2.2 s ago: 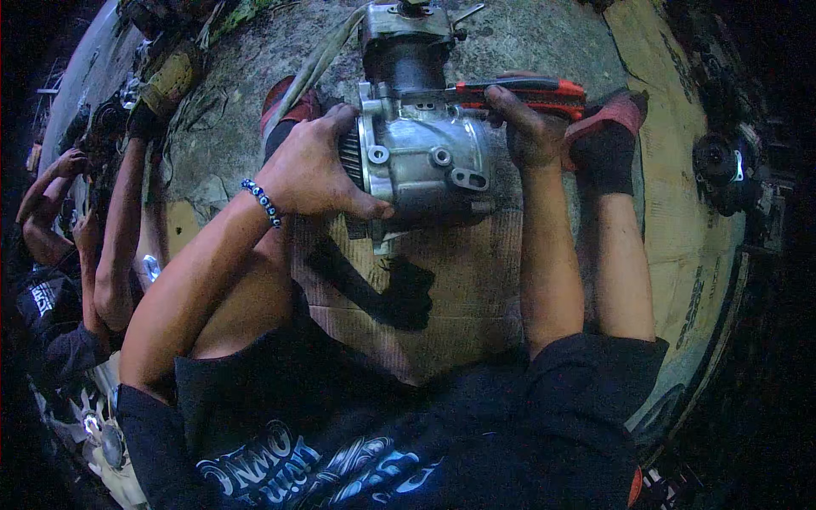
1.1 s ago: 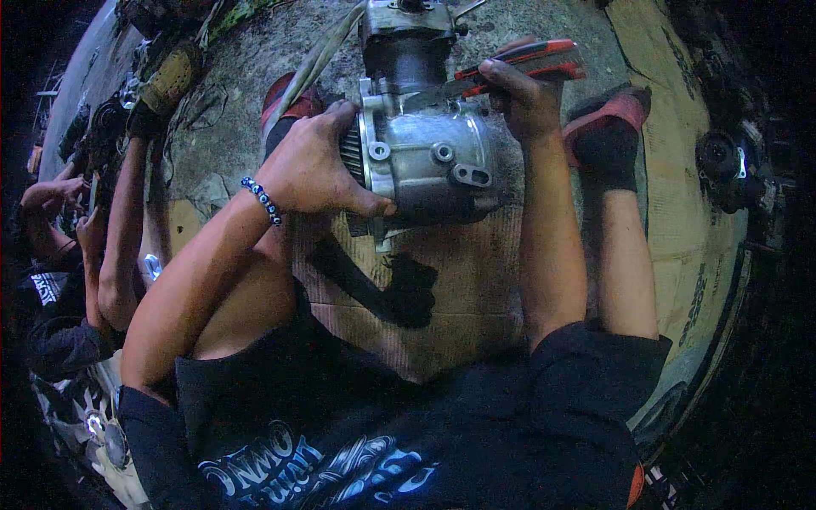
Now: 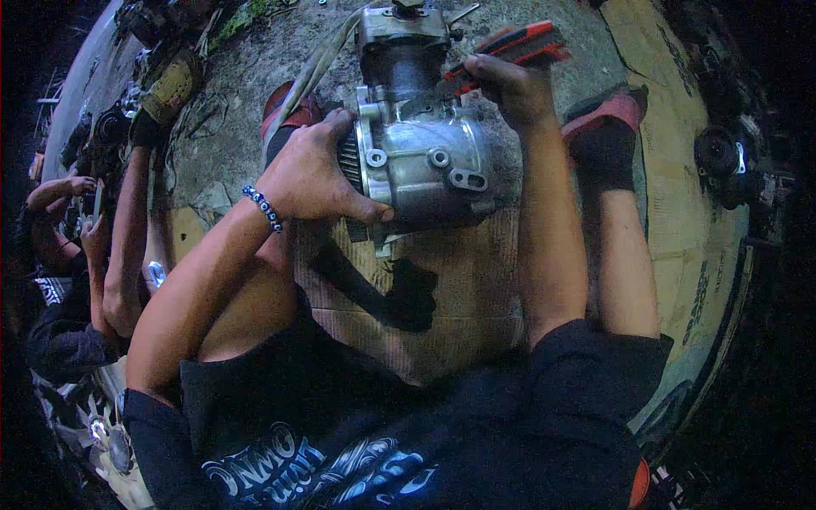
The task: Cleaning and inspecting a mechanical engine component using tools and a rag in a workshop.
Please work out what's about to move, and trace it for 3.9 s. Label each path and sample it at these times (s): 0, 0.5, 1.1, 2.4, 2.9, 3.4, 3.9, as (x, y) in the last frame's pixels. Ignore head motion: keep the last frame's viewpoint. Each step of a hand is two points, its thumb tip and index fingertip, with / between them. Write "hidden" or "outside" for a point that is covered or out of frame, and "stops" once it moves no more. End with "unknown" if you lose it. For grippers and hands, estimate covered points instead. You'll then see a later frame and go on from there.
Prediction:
red and black utility knife: (495, 62) (517, 89) (471, 179) (423, 187) (419, 205) (417, 199) (482, 159)
right hand: (469, 63)/(481, 53) (487, 87)/(500, 80) (445, 167)/(458, 142) (394, 183)/(400, 138) (397, 187)/(406, 154) (394, 183)/(409, 139) (438, 160)/(443, 134)

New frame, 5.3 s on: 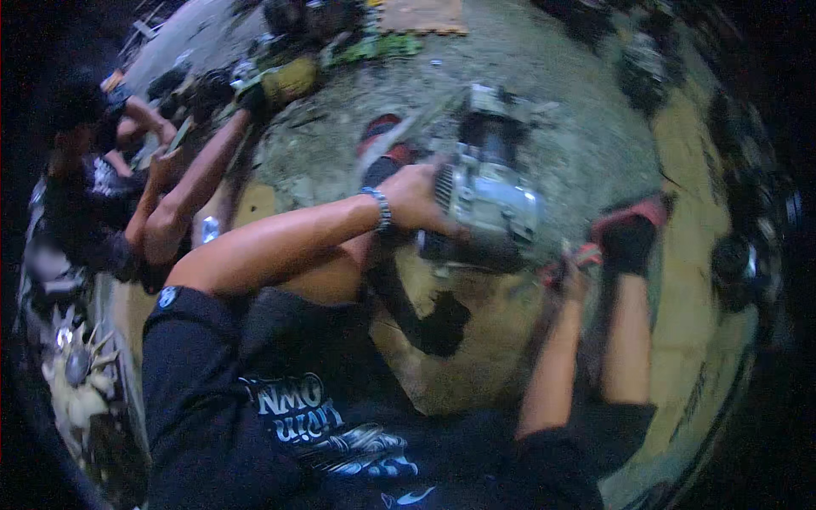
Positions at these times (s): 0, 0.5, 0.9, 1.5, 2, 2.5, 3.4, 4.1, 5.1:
metal engine compressor with gear: (488, 189) (482, 183) (487, 186) (454, 170) (482, 185) (487, 204) (462, 204) (472, 211) (464, 201)
small dark paintbrush: (576, 343) (576, 343) (576, 343) (576, 343) hidden hidden hidden (573, 332) (504, 185)
left hand: (450, 232)/(434, 157) (450, 226)/(418, 150) (478, 228)/(437, 140) (407, 192)/(404, 149) (450, 220)/(418, 162) (451, 246)/(423, 168) (408, 199)/(423, 136) (418, 209)/(422, 139) (426, 217)/(430, 157)
right hand: (560, 246)/(556, 247) (559, 221)/(549, 219) (514, 244)/(528, 231) (467, 236)/(499, 213) (570, 167)/(582, 148) (544, 121)/(531, 108) (552, 277)/(562, 243) (560, 357)/(590, 342) (485, 239)/(499, 201)

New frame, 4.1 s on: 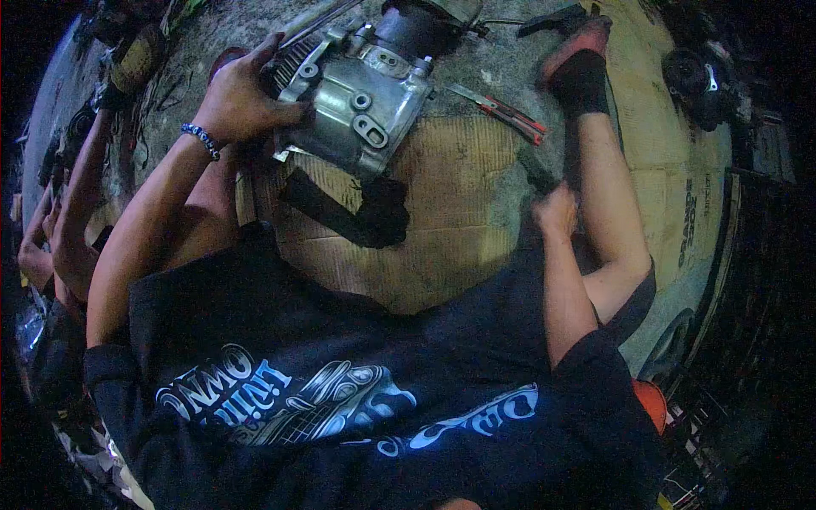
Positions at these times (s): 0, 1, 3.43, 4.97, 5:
metal engine compressor with gear: (370, 83) (352, 78) (356, 85) stops
small dark paintbrush: (539, 175) (384, 32) (443, 211) stops
left hand: (298, 105)/(276, 35) (310, 109)/(293, 48) (95, 160)/(95, 141) (262, 322)/(237, 306) (263, 340)/(239, 323)
right hand: (534, 206)/(562, 182) (387, 101)/(387, 54) (498, 147)/(514, 109) (392, 225)/(376, 195) (391, 223)/(374, 193)

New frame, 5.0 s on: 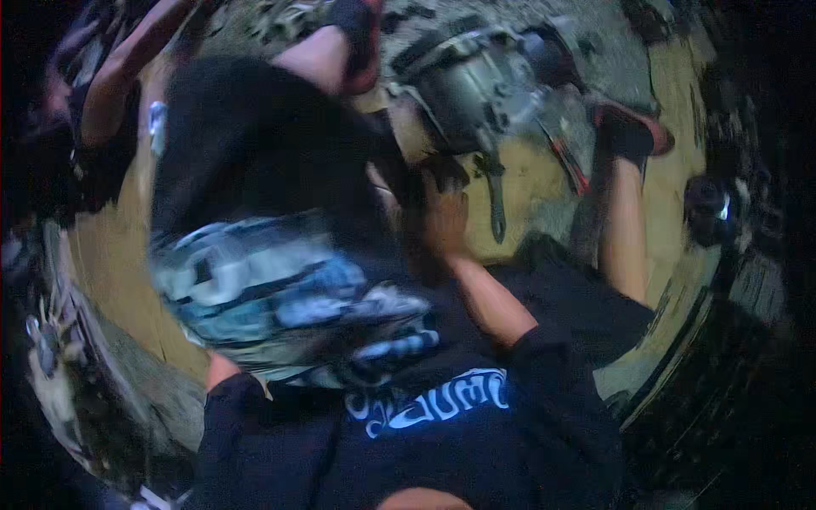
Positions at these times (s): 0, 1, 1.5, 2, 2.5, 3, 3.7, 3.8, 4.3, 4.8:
metal engine compressor with gear: (485, 79) (485, 79) (485, 79) (485, 79) (485, 79) (495, 71) (454, 39) (455, 34) (428, 28) (468, 48)
long dark wire brush: (630, 113) (630, 113) (630, 113) (630, 113) (630, 113) (630, 113) (630, 113) (630, 113) (630, 113) (636, 137)
left hand: (231, 268)/(214, 239) (446, 80)/(476, 70) unknown
right hand: (420, 206)/(421, 171) (637, 276)/(646, 262) (544, 242)/(551, 239) (660, 190)/(669, 174) (591, 102)/(599, 107) (570, 48)/(597, 57) (533, 6)/outside (543, 25)/(565, 18) (583, 128)/(596, 133) (606, 126)/(618, 131)

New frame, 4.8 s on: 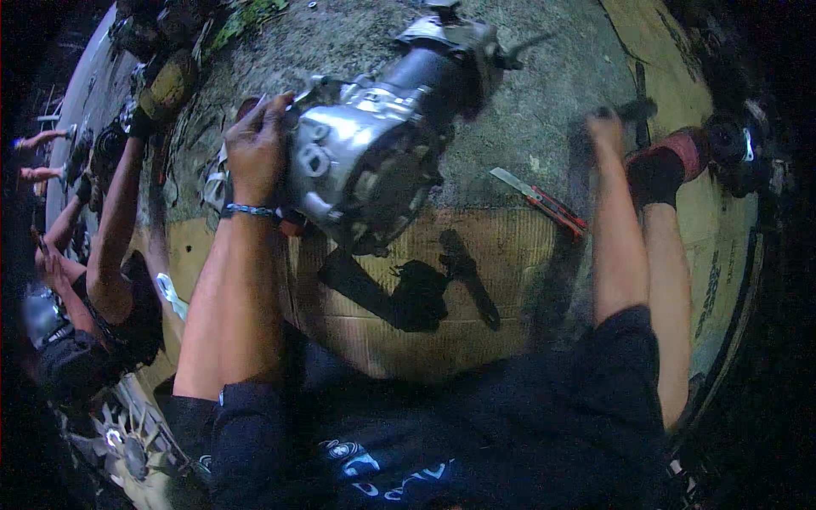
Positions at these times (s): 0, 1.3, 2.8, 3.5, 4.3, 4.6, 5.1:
metal engine compressor with gear: (383, 134) (418, 182) (413, 170) (405, 180) (388, 168) (411, 171) (438, 174)
long dark wire brush: (625, 113) (429, 142) (429, 179) (428, 234) (498, 302) (468, 273) (487, 186)
left hand: (280, 99)/(286, 95) (346, 134)/(336, 110) (339, 141)/(333, 118) (313, 142)/(308, 114) (302, 129)/(307, 104) (331, 137)/(330, 110) (339, 130)/(340, 112)
right hand: (588, 112)/(606, 108) (487, 198)/(501, 155) (480, 211)/(493, 171) (493, 265)/(495, 216) (502, 298)/(511, 253) (492, 288)/(520, 247) (514, 218)/(536, 175)

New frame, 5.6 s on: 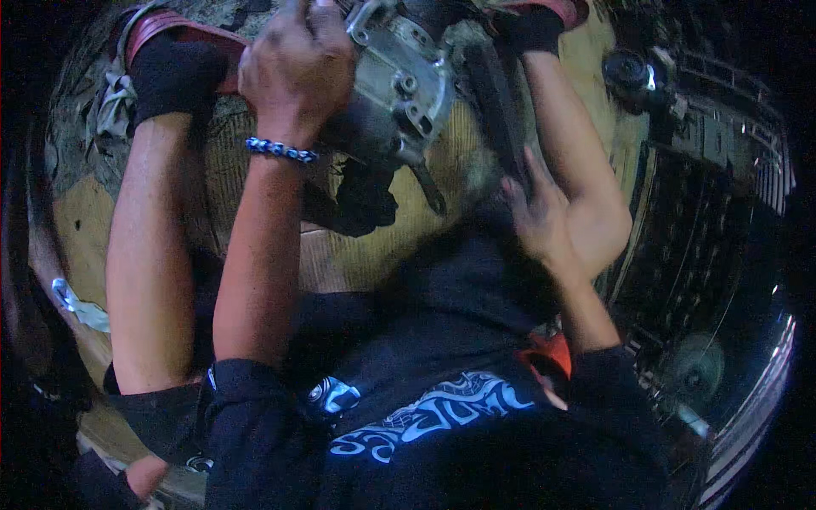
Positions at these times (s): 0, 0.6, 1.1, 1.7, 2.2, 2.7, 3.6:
metal engine compressor with gear: (398, 64) (361, 56) stops
long dark wire brush: (498, 112) (483, 92) (507, 102) (509, 100) (501, 85) (490, 93) (491, 127)
grey rag strip: (114, 102) (114, 102) (90, 99) hidden outside outside outside
left hand: (321, 0)/outside outside (77, 90)/(61, 118) unknown
right hand: (505, 177)/(519, 138) (482, 141)/(490, 119) (509, 156)/(507, 137) (504, 147)/(510, 132) (494, 137)/(508, 113) (482, 137)/(491, 107) (502, 197)/(513, 156)

